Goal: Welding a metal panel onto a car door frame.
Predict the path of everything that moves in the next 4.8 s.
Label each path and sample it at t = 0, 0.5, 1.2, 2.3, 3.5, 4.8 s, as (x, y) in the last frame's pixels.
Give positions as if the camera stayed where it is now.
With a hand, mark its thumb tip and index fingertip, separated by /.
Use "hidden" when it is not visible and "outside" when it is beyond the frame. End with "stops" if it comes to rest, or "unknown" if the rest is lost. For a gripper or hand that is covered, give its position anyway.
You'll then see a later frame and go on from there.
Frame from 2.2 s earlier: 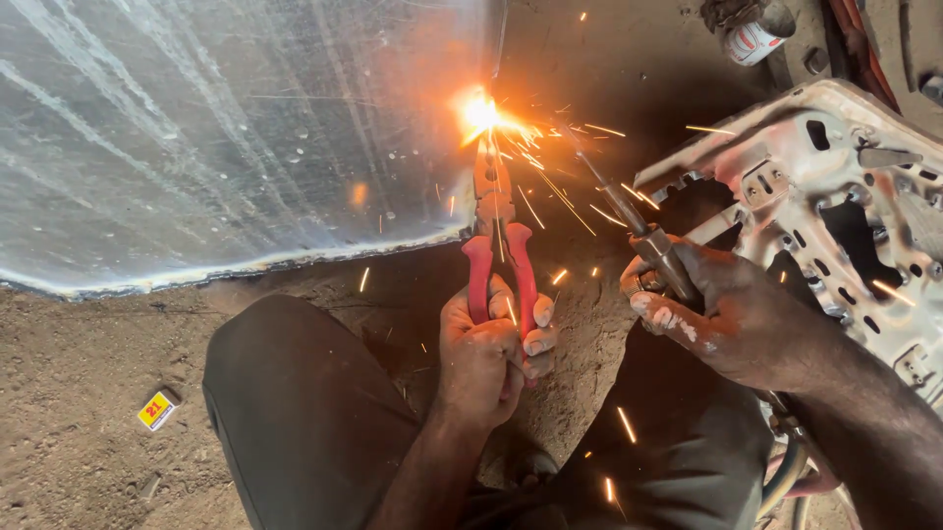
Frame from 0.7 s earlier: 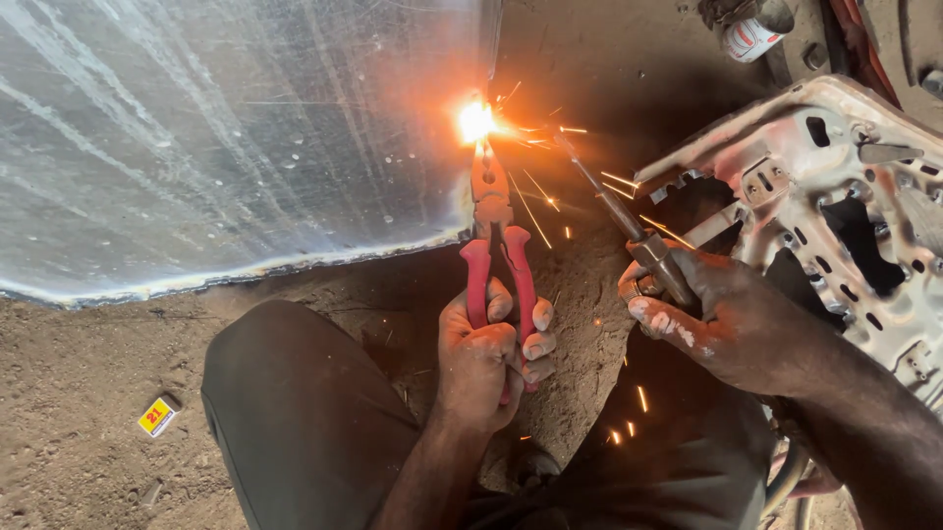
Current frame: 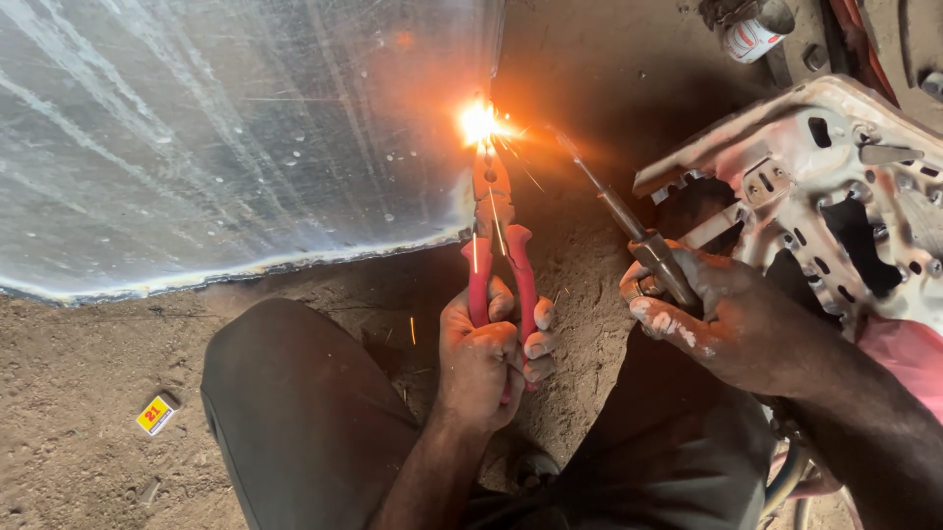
right hand: (626, 310)/(635, 287) (621, 306)/(635, 269) (627, 312)/(636, 254) (623, 312)/(634, 270) (619, 309)/(629, 284) (621, 318)/(630, 288)

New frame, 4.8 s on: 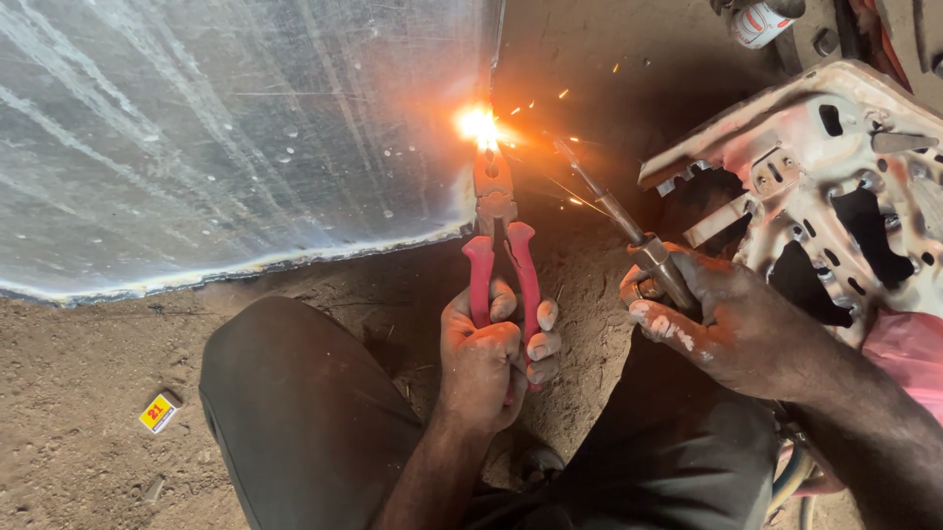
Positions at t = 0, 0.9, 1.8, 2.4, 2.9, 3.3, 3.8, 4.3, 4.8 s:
left hand: (520, 358)/(496, 314) (521, 361)/(496, 314) (521, 359)/(496, 318) (519, 360)/(498, 315) (520, 361)/(498, 317) (523, 363)/(519, 310) (522, 361)/(533, 313) (521, 360)/(516, 314) (519, 355)/(515, 319)

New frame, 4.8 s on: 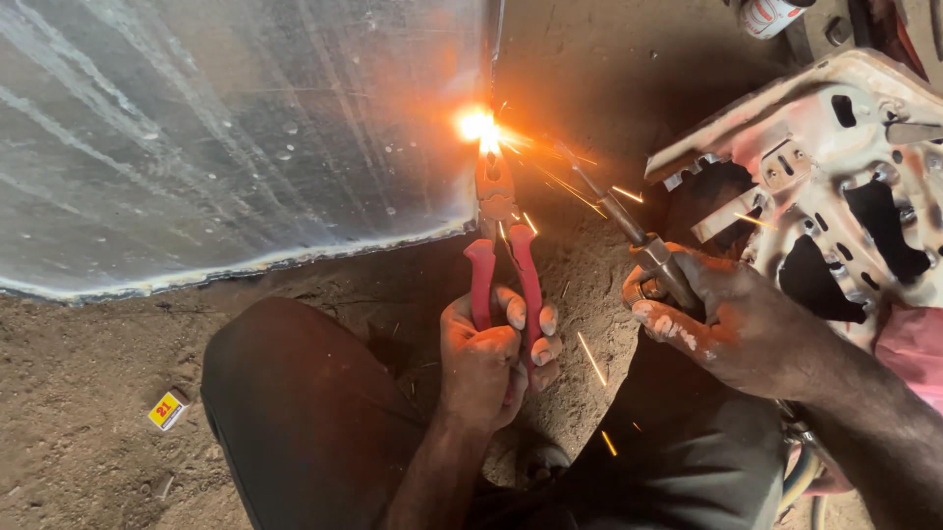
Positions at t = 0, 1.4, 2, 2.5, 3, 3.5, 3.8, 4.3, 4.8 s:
red-handled pliers: (500, 230) (504, 250) (509, 257) (495, 265) (487, 245) (479, 241) (480, 245) stops
gas welding torch: (653, 252) (729, 265) (733, 262) (685, 293) (664, 280) (638, 273) (639, 269) (644, 273) (644, 276)
left hand: (522, 353)/(516, 317) (518, 365)/(528, 337) (520, 373)/(542, 339) (487, 372)/(519, 331) (497, 381)/(526, 316) (500, 367)/(497, 318) (501, 365)/(500, 319) (504, 366)/(501, 327) (503, 366)/(501, 329)
right hand: (629, 310)/(643, 293) (729, 309)/(694, 284) (556, 337)/(565, 353) (657, 321)/(677, 299) (648, 340)/(650, 276) (616, 331)/(616, 299) (623, 329)/(617, 293) (621, 330)/(626, 314) (624, 334)/(626, 317)

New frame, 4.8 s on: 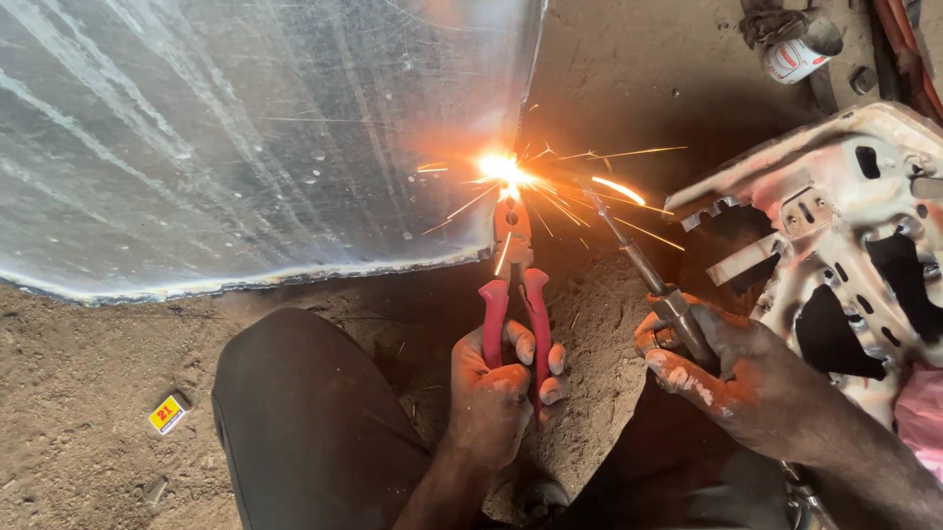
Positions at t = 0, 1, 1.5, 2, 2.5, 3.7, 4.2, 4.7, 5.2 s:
left hand: (525, 387)/(526, 351) (519, 382)/(521, 353) (529, 380)/(523, 347) (525, 382)/(523, 348) (531, 374)/(525, 348) (528, 390)/(553, 349) stops
right hand: (648, 364)/(649, 345) (647, 356)/(648, 316) (643, 356)/(647, 346) (639, 356)/(653, 326) (639, 356)/(642, 338) (640, 358)/(649, 344) (631, 355)/(646, 344) (640, 355)/(645, 338) (640, 357)/(643, 336)

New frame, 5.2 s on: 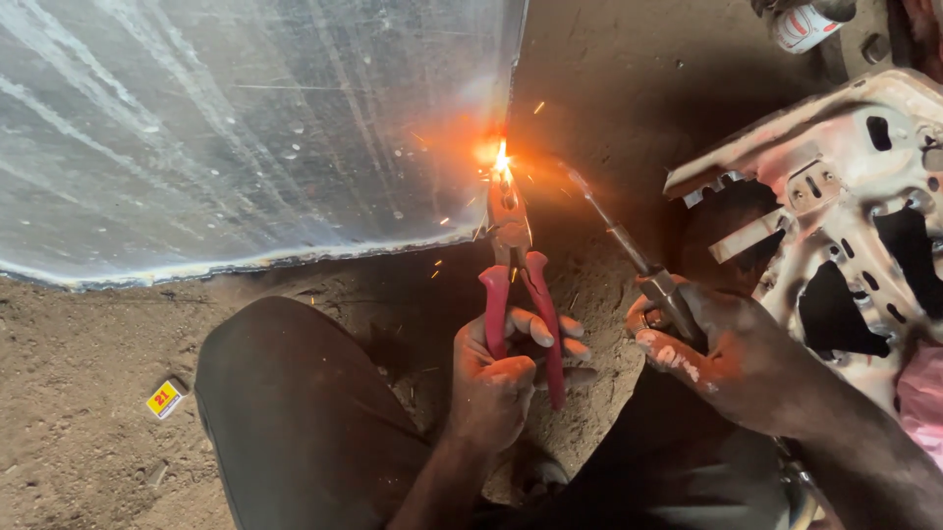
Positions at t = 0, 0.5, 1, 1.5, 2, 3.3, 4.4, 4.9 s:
red-handled pliers: (513, 255) (514, 255) (517, 257) (519, 260) (522, 273) (509, 274) (507, 322) (548, 230)
gas welding torch: (660, 286) (658, 287) (658, 286) (657, 285) (655, 290) (657, 291) (748, 342) (757, 330)
left hand: (524, 379)/(546, 339) (527, 381)/(546, 345) (538, 372)/(563, 326) (549, 367)/(568, 321) (551, 387)/(561, 359) (550, 382)/(549, 367) (487, 402)/(531, 389) (528, 379)/(586, 290)
right hand: (641, 343)/(644, 322) (633, 343)/(643, 327) (635, 342)/(641, 317) (628, 339)/(635, 321) (626, 341)/(631, 315) (634, 344)/(640, 319) (791, 366)/(779, 345) (859, 351)/(829, 333)

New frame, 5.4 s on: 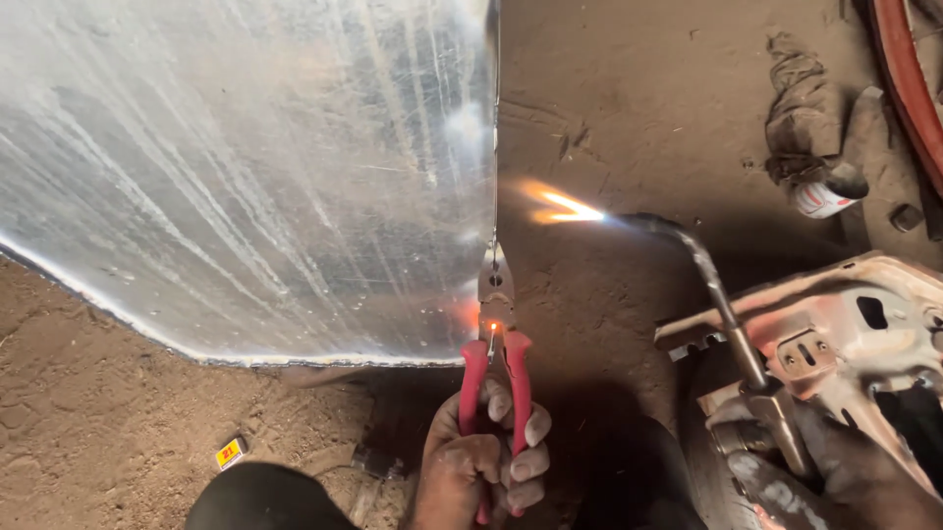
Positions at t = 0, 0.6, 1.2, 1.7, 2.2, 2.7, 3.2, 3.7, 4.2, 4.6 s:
red-handled pliers: (497, 331) (484, 326) (483, 327) (477, 329) (484, 327) stops
gas welding torch: (769, 405) (706, 404) (788, 414) (748, 406) (706, 403) (689, 395) stops
left hand: (499, 462)/(499, 412) (480, 454)/(479, 400) (480, 450)/(475, 400) (472, 452)/(466, 407) (477, 453)/(472, 406) (482, 450)/(471, 408) (480, 449)/(468, 409) (483, 446)/(468, 409) stops
right hand: (903, 433)/(841, 402) (738, 457)/(728, 398) outside/(928, 482) (832, 488)/(833, 428) (670, 472)/(684, 424) (648, 466)/(664, 422) (649, 461)/(674, 424) (660, 463)/(668, 431) (648, 457)/(661, 405) (646, 453)/(666, 413)

